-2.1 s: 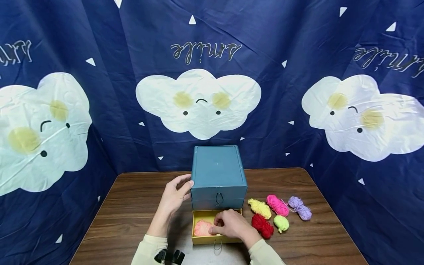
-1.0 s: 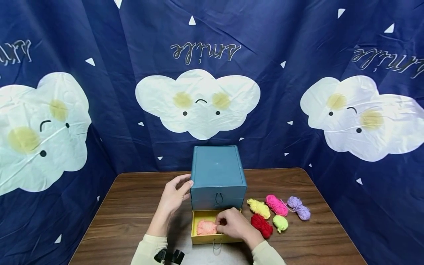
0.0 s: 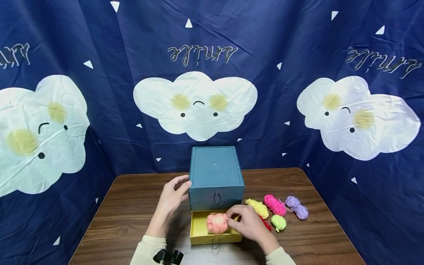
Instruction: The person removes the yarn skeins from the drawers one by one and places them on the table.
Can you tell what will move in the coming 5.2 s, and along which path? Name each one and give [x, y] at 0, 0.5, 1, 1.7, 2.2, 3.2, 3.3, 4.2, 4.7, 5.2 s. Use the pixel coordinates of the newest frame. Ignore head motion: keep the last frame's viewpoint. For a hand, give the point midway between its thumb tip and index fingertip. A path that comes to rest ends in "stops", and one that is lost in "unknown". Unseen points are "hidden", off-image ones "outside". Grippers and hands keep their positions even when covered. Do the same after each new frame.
peach yarn skein: [217, 223] [229, 219] [246, 214] [273, 210] [287, 215] [300, 225] stops
right hand: [221, 222] [234, 217] [251, 213] [278, 211] [294, 218] [307, 228] [307, 229] [305, 225] [293, 218] [279, 219]

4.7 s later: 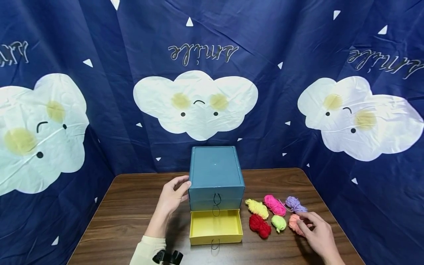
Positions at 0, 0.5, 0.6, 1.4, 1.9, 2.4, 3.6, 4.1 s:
right hand: [293, 219] [279, 220] [276, 220] [259, 226] [250, 231] [242, 237] [226, 245] [220, 249]

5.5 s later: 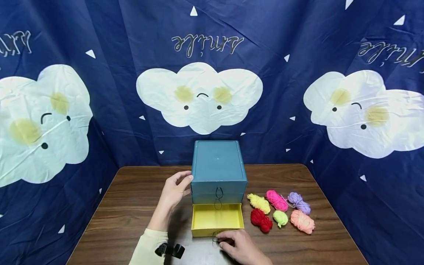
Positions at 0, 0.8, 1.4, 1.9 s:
yellow drawer with black loop handle: [218, 220] [218, 218] [218, 213] [218, 210]
right hand: [211, 243] [213, 236] [211, 228] [212, 222]

